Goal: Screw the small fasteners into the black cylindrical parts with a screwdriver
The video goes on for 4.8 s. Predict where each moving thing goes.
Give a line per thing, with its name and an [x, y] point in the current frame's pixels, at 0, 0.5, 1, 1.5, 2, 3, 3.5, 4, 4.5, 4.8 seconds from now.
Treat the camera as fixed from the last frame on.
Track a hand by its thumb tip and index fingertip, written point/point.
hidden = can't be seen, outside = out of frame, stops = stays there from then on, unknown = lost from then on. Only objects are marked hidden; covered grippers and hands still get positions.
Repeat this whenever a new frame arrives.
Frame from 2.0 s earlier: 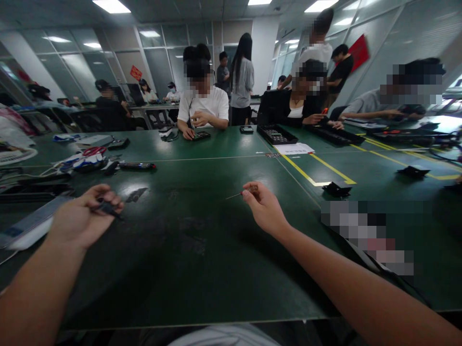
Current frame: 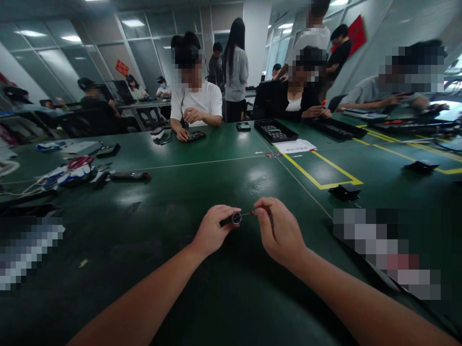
small red-handled screwdriver: [256, 212] [250, 217] [249, 217] [250, 221] [247, 213] [257, 205] [255, 207] [255, 212] [252, 214] [251, 211]
black cylindrical part with silver rim: [232, 219] [228, 216] [227, 213] [226, 213] [221, 213] [225, 215] [223, 215] stops
left hand: [238, 223]/[242, 211] [237, 219]/[239, 206] [233, 217]/[235, 204] [233, 218]/[235, 205] [228, 218]/[229, 204] [231, 220]/[233, 204] [231, 220]/[231, 204] [230, 221]/[231, 205] [230, 220]/[231, 206] [228, 219]/[229, 203]
right hand: [260, 210]/[254, 210] [254, 220]/[244, 209] [251, 218]/[245, 207] [251, 216]/[247, 219] [251, 211]/[246, 211] [265, 192]/[263, 199] [261, 197]/[257, 202] [262, 198]/[255, 209] [257, 203]/[252, 210] [256, 207]/[253, 207]

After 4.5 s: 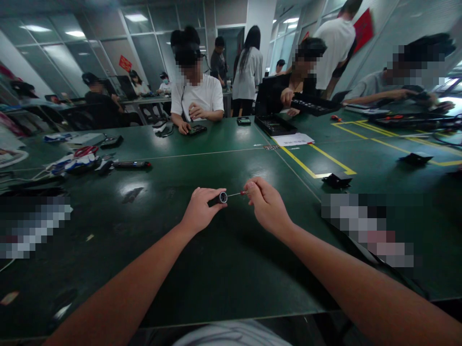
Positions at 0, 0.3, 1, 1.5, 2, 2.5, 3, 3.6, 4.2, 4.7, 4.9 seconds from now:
right hand: [249, 183]/[244, 191] [247, 186]/[245, 187] [252, 177]/[249, 183] [245, 186]/[242, 189] [248, 183]/[245, 186] [247, 184]/[242, 188] [249, 183]/[243, 192] [257, 175]/[255, 185] [257, 176]/[251, 183] [252, 180]/[244, 186] [250, 184]/[244, 184]

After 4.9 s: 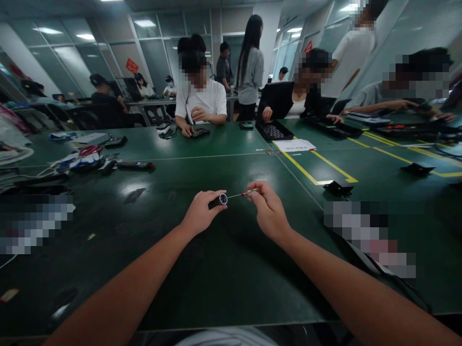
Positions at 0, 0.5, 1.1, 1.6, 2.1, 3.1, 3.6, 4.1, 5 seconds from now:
right hand: [252, 189]/[246, 188] [258, 181]/[252, 186] [257, 181]/[253, 186] [245, 193]/[244, 193] stops

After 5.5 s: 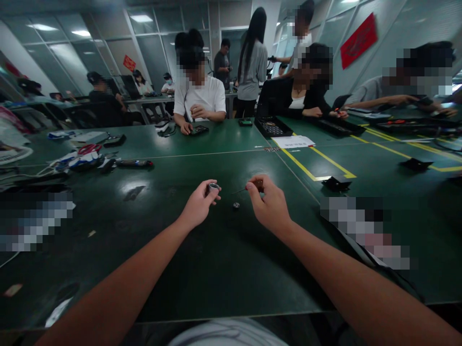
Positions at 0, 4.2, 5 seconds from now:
right hand: [248, 184]/[247, 185] [239, 191]/[238, 188] [239, 191]/[241, 195]

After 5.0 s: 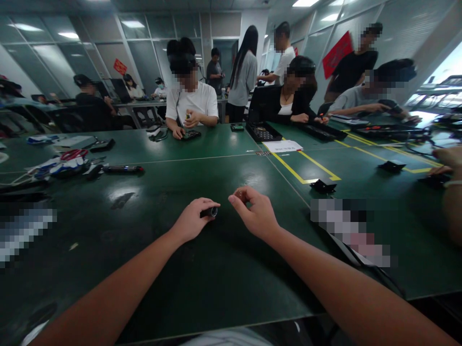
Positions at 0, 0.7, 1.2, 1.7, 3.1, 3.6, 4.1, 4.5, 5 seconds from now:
left hand: [212, 215]/[220, 204] [212, 210]/[215, 196] [211, 210]/[214, 195] [214, 213]/[217, 200] [213, 212]/[216, 198] [215, 213]/[220, 201] [214, 212]/[217, 198] stops
right hand: [231, 197]/[233, 200] [234, 194]/[232, 191] [232, 201]/[227, 196] [235, 198]/[227, 195] [231, 203]/[229, 198] [242, 186]/[240, 193] [240, 186]/[238, 190] [238, 189]/[236, 191] [239, 194]/[234, 193]

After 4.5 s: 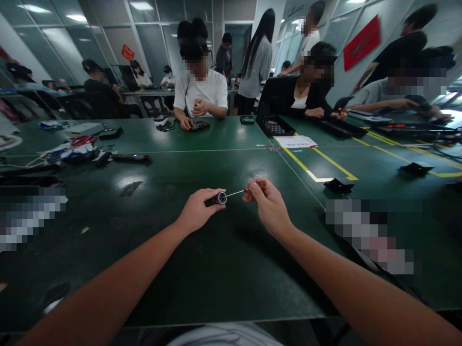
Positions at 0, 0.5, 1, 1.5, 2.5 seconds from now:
right hand: [251, 183]/[248, 186] [252, 188]/[246, 188] [251, 186]/[246, 187] [260, 176]/[255, 184] [250, 189]/[241, 190]

